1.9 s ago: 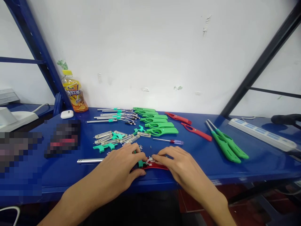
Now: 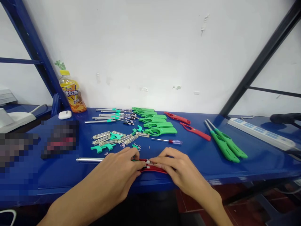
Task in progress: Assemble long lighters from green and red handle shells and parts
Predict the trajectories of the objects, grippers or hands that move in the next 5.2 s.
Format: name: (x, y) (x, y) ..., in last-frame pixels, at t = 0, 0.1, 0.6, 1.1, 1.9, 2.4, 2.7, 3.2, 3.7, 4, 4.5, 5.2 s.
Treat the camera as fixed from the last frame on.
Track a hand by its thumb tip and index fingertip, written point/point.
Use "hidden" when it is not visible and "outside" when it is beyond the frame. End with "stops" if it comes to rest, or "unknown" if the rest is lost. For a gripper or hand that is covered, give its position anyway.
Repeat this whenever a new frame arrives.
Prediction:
red long lighter body with metal nozzle: (143, 164) (143, 165) (143, 166) (135, 166) (132, 166) (130, 167) (131, 167) stops
red handle shell half: (196, 131) (196, 131) (196, 131) (192, 131) (185, 130) (140, 164) (140, 164) (140, 165) (140, 166) (140, 166) (141, 166) (143, 166)
left hand: (135, 169)/(145, 170) (135, 169)/(147, 169) (136, 169)/(144, 169) (132, 156)/(135, 159) (118, 153)/(124, 139) (120, 159)/(128, 151) (118, 162)/(128, 155) (121, 160)/(128, 161) (119, 159)/(126, 163) (121, 159)/(126, 164) (121, 159)/(125, 165) (111, 162)/(129, 160)
right hand: (158, 162)/(149, 164) (157, 162)/(153, 166) (174, 146)/(166, 143) (190, 134)/(189, 131) (192, 135)/(187, 124) (155, 167)/(138, 154) (153, 168)/(138, 159) (151, 168)/(139, 164) (150, 168)/(138, 163) (151, 168)/(139, 163) (149, 168)/(139, 166) (148, 170)/(140, 168)

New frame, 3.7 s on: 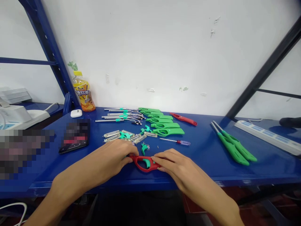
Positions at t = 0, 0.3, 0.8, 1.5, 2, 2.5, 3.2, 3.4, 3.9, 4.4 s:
red long lighter body with metal nozzle: (142, 164) (143, 165) (143, 165) (144, 165) (148, 166) (157, 157) (165, 158) (167, 159) (167, 158) (180, 78)
red handle shell half: (152, 163) (152, 163) (153, 163) (156, 164) (162, 166) (171, 161) (180, 161) (182, 161) (181, 162) (186, 84)
left hand: (131, 157)/(137, 161) (132, 156)/(137, 161) (132, 156)/(136, 162) (123, 159)/(139, 158) (125, 156)/(127, 162) (144, 153)/(149, 151) (151, 151)/(160, 150) (153, 151)/(163, 152) (155, 154)/(163, 150) (125, 119)/(136, 119)
right hand: (161, 166)/(149, 161) (162, 166)/(150, 161) (161, 166)/(150, 164) (159, 168)/(151, 166) (159, 173)/(155, 158) (165, 167)/(161, 159) (173, 163)/(165, 156) (176, 164)/(168, 157) (177, 165)/(170, 157) (183, 87)/(178, 90)

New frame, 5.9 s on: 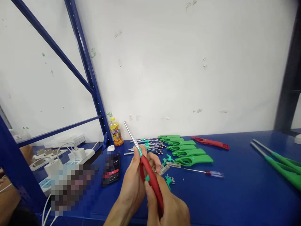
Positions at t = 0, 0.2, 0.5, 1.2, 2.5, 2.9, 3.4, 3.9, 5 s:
red long lighter body with metal nozzle: (145, 166) (144, 164) (144, 168) (149, 167) (171, 162) (168, 161) (169, 162) (160, 171) (178, 169)
red handle shell half: (151, 179) (150, 175) (154, 183) (155, 184) (175, 175) (173, 174) (177, 178) (174, 185) (193, 175)
left hand: (144, 147)/(145, 158) (143, 147)/(145, 156) (138, 144)/(141, 150) (146, 148)/(151, 143) (186, 193)/(174, 164) (184, 191)/(172, 166) (168, 161)/(168, 161) unknown

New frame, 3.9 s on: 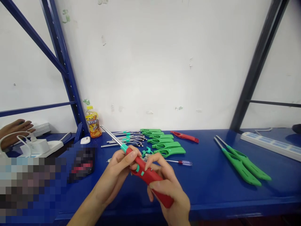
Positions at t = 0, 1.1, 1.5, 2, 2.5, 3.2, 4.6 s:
red long lighter body with metal nozzle: (137, 163) (155, 160) (154, 187) (152, 184) stops
red handle shell half: (149, 176) (169, 165) (169, 187) (166, 184) stops
small screwdriver with purple and red handle: (178, 162) (178, 162) (178, 162) (178, 162) (181, 162) (186, 158) (198, 159)
right hand: (151, 185)/(146, 171) (181, 171)/(175, 163) (182, 191)/(176, 179) (182, 172)/(180, 167) (187, 164)/(182, 160) (194, 159)/(192, 160) (213, 151)/(212, 148)

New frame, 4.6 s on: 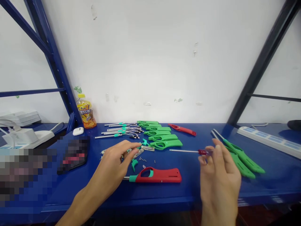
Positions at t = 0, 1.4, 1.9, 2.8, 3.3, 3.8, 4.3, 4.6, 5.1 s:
red long lighter body with metal nozzle: (146, 176) (146, 176) (146, 176) (139, 173) (139, 173) (139, 174) (130, 179) stops
red handle shell half: (159, 176) (159, 176) (159, 176) (155, 172) (155, 173) (155, 171) (148, 176) stops
small screwdriver with purple and red handle: (197, 151) (173, 153) (185, 167) (188, 156) (183, 159) (181, 159) (178, 160) (177, 162) (180, 160)
left hand: (139, 147)/(143, 148) (146, 156)/(152, 158) (163, 170)/(172, 168) (175, 166)/(184, 167) (173, 167)/(180, 160) (174, 175)/(178, 173) (163, 182)/(172, 172) (165, 181)/(173, 175) (164, 181)/(173, 170)
right hand: (213, 144)/(211, 140) (188, 145)/(192, 139) (198, 158)/(203, 155) (192, 142)/(190, 139) (187, 140)/(184, 141) (179, 141)/(179, 141) (174, 146)/(181, 150) (181, 146)/(180, 148) (187, 144)/(187, 151)

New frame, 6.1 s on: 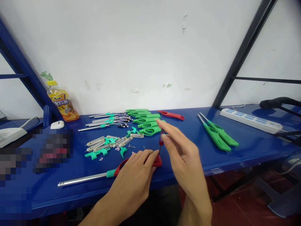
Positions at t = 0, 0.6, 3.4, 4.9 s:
right hand: (163, 135)/(155, 122) (166, 137)/(158, 131) (161, 133)/(158, 137) (159, 134)/(159, 141)

